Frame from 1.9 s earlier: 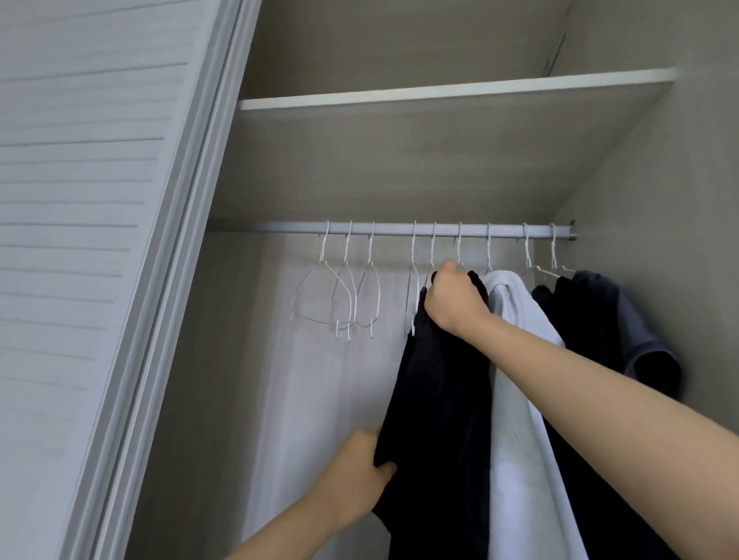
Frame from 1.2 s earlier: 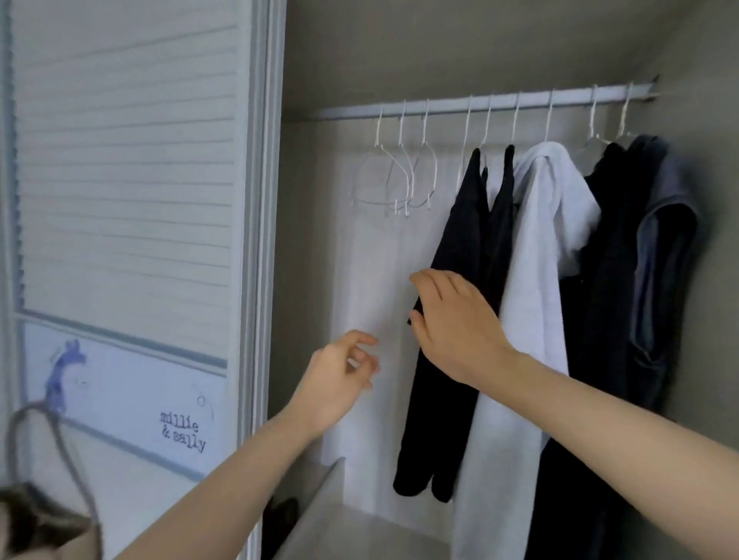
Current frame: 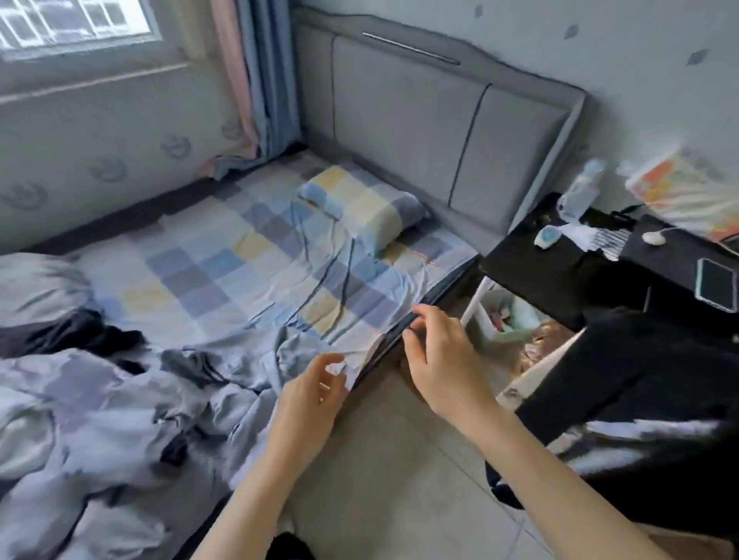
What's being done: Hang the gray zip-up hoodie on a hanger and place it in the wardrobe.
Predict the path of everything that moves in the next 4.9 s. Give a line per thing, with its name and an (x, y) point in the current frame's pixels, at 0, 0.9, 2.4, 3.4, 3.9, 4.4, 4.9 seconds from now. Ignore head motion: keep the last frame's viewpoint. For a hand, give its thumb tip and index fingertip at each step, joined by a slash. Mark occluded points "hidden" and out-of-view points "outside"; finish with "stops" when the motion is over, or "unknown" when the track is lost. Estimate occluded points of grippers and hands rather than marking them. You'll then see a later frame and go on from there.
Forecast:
gray zip-up hoodie: (260, 375) (235, 369) (201, 286) (125, 239) (369, 342) outside outside
left hand: (341, 377)/(350, 366) (216, 398)/(210, 401) (164, 295)/(156, 292) (182, 197)/(218, 222) (385, 292)/(368, 286) outside/(715, 443) outside
right hand: (408, 331)/(413, 308) (238, 356)/(249, 354) (295, 316)/(289, 324) (261, 158)/(250, 168) (468, 195)/(453, 208) outside unknown

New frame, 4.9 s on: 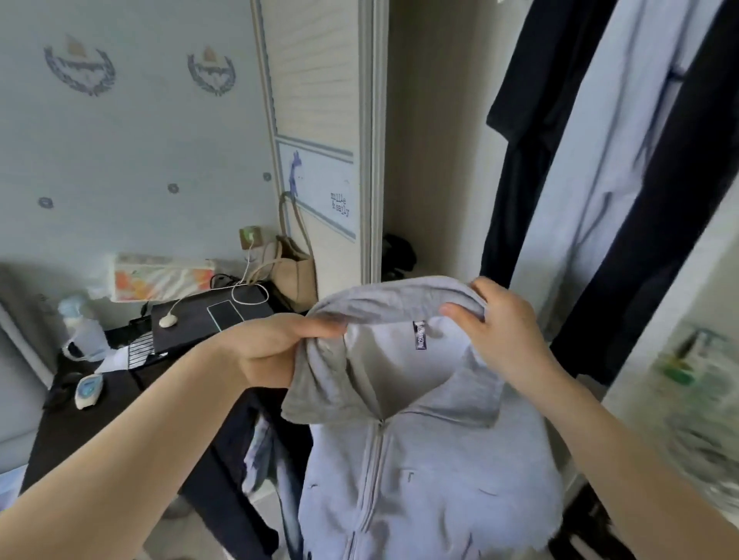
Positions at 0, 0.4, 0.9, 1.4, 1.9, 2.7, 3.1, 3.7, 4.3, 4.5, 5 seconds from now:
gray zip-up hoodie: (416, 439) (414, 334) (393, 233) (411, 186) (436, 148) (436, 148) (408, 182) (402, 231) (406, 238) (416, 234) (434, 213)
white wire hanger: hidden outside outside outside outside outside outside (473, 89) (469, 162) (452, 181) (494, 151)
left hand: (343, 328)/(350, 340) (372, 205)/(372, 225) (385, 127)/(386, 146) (415, 74)/(419, 99) (441, 51)/(443, 78) (441, 86)/(444, 87) (420, 99)/(407, 117) (415, 130)/(401, 148) (428, 133)/(424, 145) (445, 124)/(430, 142) (449, 101)/(439, 112)
right hand: (442, 303)/(478, 316) (452, 247)/(471, 237) (443, 166)/(463, 189) (459, 7)/(464, 22) outside outside outside (500, 77)/(490, 64) (513, 154)/(497, 144) (482, 179)/(471, 163) (524, 164)/(514, 145)

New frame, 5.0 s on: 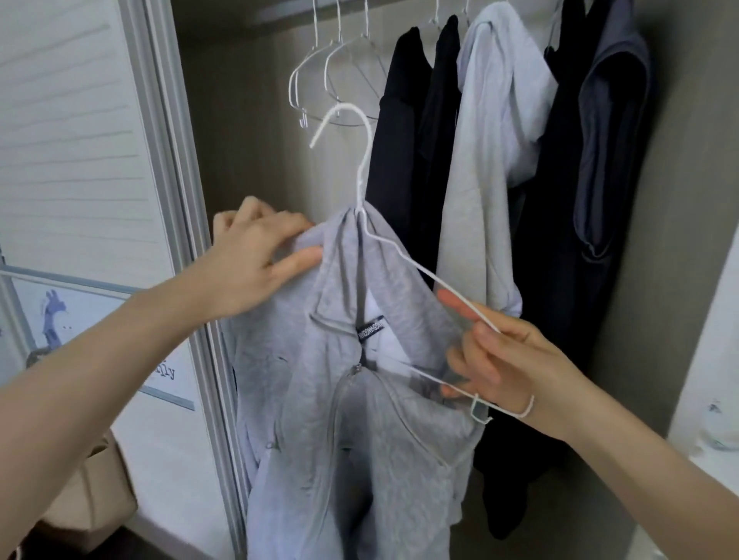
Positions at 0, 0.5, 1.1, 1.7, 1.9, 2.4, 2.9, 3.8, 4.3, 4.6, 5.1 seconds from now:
gray zip-up hoodie: (346, 404) (309, 391) (311, 414) (351, 439) (367, 415) (356, 390) (365, 385) (315, 257) (336, 241) (349, 219) (341, 189)
white wire hanger: (398, 300) (364, 259) (310, 295) (369, 284) (401, 259) (376, 233) (373, 230) (329, 5) (285, 1) (321, 2) outside
left hand: (330, 248)/(308, 255) (273, 216)/(279, 242) (245, 270)/(257, 271) (302, 304)/(287, 320) (267, 273)/(245, 304) (251, 256)/(253, 279) (336, 279)/(323, 288) (304, 169)/(308, 153) (353, 180)/(356, 158) (378, 217)/(341, 140) (317, 162)/(313, 145)
right hand: (471, 332)/(432, 298) (442, 345)/(411, 351) (459, 377)/(457, 379) (407, 292)/(389, 298) (456, 264)/(442, 251) (472, 286)/(478, 328) (456, 278)/(443, 312) (333, 73)/(336, 102) (342, 64)/(343, 92) (351, 56)/(353, 78) outside/(368, 10)

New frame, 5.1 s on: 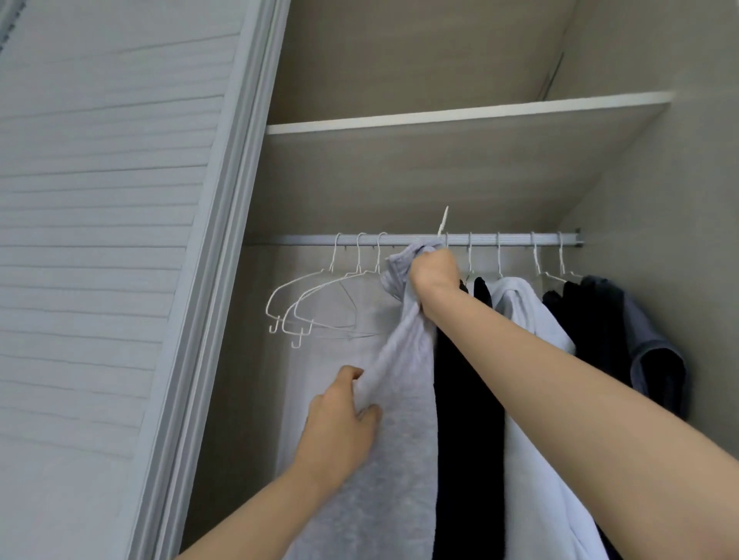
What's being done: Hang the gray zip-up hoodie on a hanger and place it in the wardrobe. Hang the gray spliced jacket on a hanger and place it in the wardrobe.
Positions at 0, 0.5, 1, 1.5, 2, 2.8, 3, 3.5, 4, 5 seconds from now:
gray zip-up hoodie: (387, 427) (396, 388) (397, 418) (377, 453) (362, 558) hidden hidden hidden hidden hidden
white wire hanger: (441, 231) (425, 241) (406, 273) (406, 273) (406, 273) hidden hidden hidden hidden hidden
left hand: (372, 400)/(370, 382) (376, 385)/(374, 379) (378, 424)/(371, 380) (363, 482)/(358, 423) outside/(321, 540) unknown
right hand: (428, 259)/(418, 270) (412, 264)/(408, 268) (386, 326)/(397, 296) (382, 349)/(386, 311) (368, 500)/(373, 439) unknown

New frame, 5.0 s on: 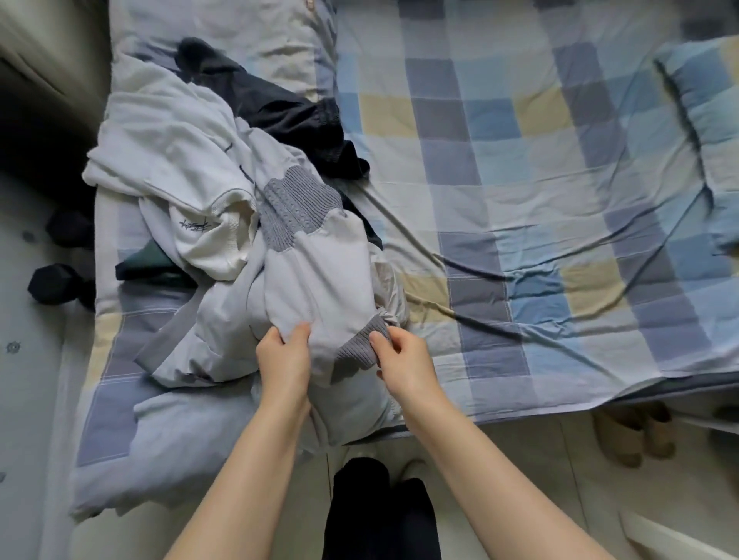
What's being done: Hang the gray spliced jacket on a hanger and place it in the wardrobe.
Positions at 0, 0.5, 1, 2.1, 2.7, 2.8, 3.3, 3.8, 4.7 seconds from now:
gray spliced jacket: (300, 283) (329, 274) (661, 457) hidden hidden hidden hidden hidden hidden
left hand: (303, 323)/(304, 333) (253, 159)/(287, 164) unknown
right hand: (372, 334)/(370, 350) (574, 120)/(517, 124) unknown

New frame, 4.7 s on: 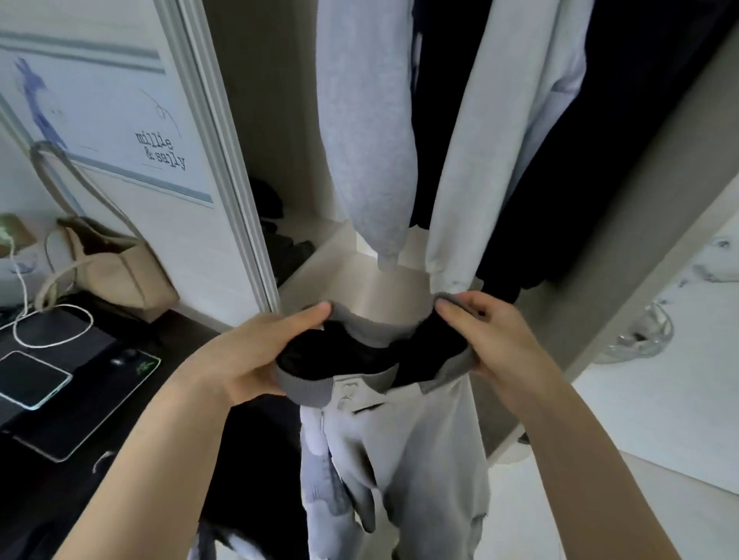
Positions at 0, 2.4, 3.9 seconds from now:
gray spliced jacket: (390, 433) (201, 21) (265, 166)
white wire hanger: hidden outside (383, 15)
left hand: (334, 311)/(338, 335) outside outside/(243, 19)
right hand: (435, 301)/(433, 302) outside outside/(496, 32)

